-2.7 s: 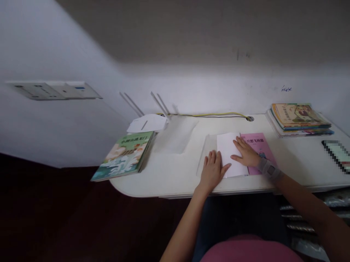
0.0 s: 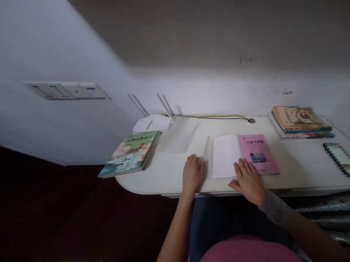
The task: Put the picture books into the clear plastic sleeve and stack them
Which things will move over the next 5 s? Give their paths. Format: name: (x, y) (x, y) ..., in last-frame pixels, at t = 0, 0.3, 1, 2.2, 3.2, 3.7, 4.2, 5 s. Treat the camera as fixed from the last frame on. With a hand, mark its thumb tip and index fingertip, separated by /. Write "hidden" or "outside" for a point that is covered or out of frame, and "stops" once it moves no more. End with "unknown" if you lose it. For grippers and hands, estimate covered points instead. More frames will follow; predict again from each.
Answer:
pink picture book: (253, 154) (250, 152) (251, 148) (241, 156) stops
clear plastic sleeve: (235, 156) (233, 156) (250, 148) (241, 156) (241, 155) stops
left hand: (204, 162)/(201, 159) (202, 161)/(201, 167) (243, 155)/(237, 140) (242, 155)/(241, 142) (225, 149)/(220, 141) (225, 148)/(219, 140) (221, 144)/(222, 139) (220, 143)/(222, 141)
right hand: (229, 182)/(235, 163) (230, 184)/(233, 165) (263, 155)/(261, 155) (232, 154)/(231, 142) (250, 147)/(250, 141) (250, 147)/(250, 142) (250, 143)/(250, 141) (254, 137)/(253, 139)

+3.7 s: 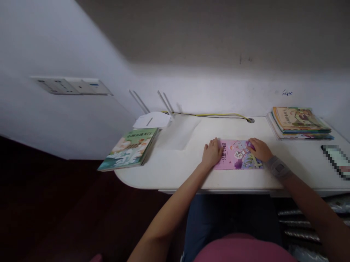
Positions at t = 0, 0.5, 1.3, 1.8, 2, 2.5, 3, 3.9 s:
right hand: (247, 147)/(247, 142) (248, 143)/(248, 141) (252, 138)/(251, 140) (251, 140)/(252, 141) stops

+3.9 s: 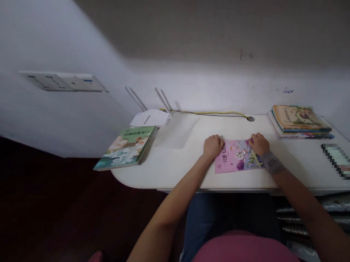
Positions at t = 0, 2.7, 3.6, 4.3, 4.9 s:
pink picture book: (238, 155) hidden (297, 114) stops
clear plastic sleeve: (238, 154) hidden (297, 114) stops
clear plastic sleeve: (177, 132) (177, 132) (178, 130) (179, 131) (229, 132)
left hand: (221, 140)/(220, 141) (231, 148)/(231, 147) (182, 142)/(180, 143) (183, 138)/(182, 137) (221, 139)/(223, 136)

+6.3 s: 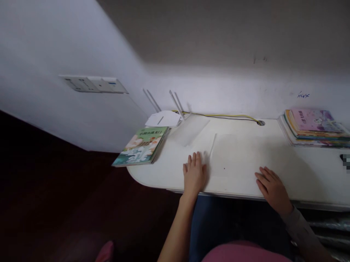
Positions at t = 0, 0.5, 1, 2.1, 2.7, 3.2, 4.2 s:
green picture book: (142, 146) (142, 146) (142, 146) (136, 148) (195, 150) (253, 152) (253, 154)
left hand: (204, 165)/(199, 153) (222, 171)/(218, 159) (222, 171)/(217, 160) (124, 154)/(111, 160) unknown
right hand: (258, 182)/(255, 174) (258, 182)/(255, 175) (258, 181)/(257, 173) (258, 182)/(256, 173) (258, 182)/(256, 174) (272, 164)/(271, 154) (267, 166)/(266, 155)

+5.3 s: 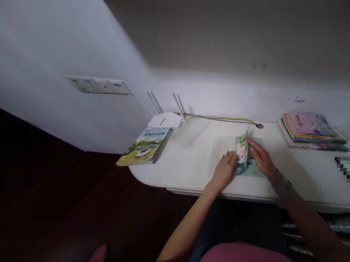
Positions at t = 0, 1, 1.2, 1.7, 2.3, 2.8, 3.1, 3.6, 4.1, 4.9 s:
green picture book: (250, 155) (255, 156) (254, 157) (255, 158) (256, 159) (257, 158) (256, 157) (254, 157) stops
left hand: (233, 164)/(236, 155) (228, 165)/(222, 155) (228, 165)/(222, 156) (226, 165)/(221, 156) (227, 165)/(221, 156) (227, 166)/(222, 156) (228, 166)/(224, 156) (220, 165)/(216, 156) (208, 164)/(207, 156) (226, 171)/(230, 165)
right hand: (251, 150)/(244, 139) (230, 158)/(222, 151) (235, 146)/(234, 134) (236, 146)/(238, 136) (234, 148)/(236, 141) (231, 147)/(233, 139) (234, 140)/(236, 134) (231, 156)/(235, 142) (226, 161)/(231, 145) (239, 169)/(237, 153)

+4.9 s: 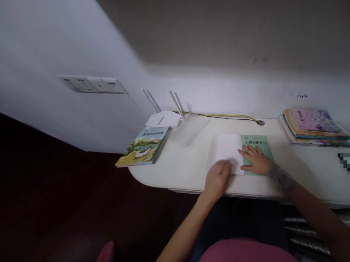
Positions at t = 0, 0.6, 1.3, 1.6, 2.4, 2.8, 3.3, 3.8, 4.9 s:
left hand: (227, 170)/(231, 164) (211, 163)/(213, 155) (251, 178)/(250, 159) (250, 177)/(248, 159) (249, 173)/(247, 161) (246, 177)/(246, 162) (248, 172)/(247, 164) (244, 176)/(244, 167) (217, 162)/(214, 152)
right hand: (240, 168)/(238, 151) (255, 166)/(255, 151) (275, 169)/(273, 157) (280, 168)/(274, 159) (283, 175)/(276, 168) (284, 179)/(277, 175) (252, 195)/(253, 176) (263, 190)/(265, 176) (260, 182)/(259, 171)

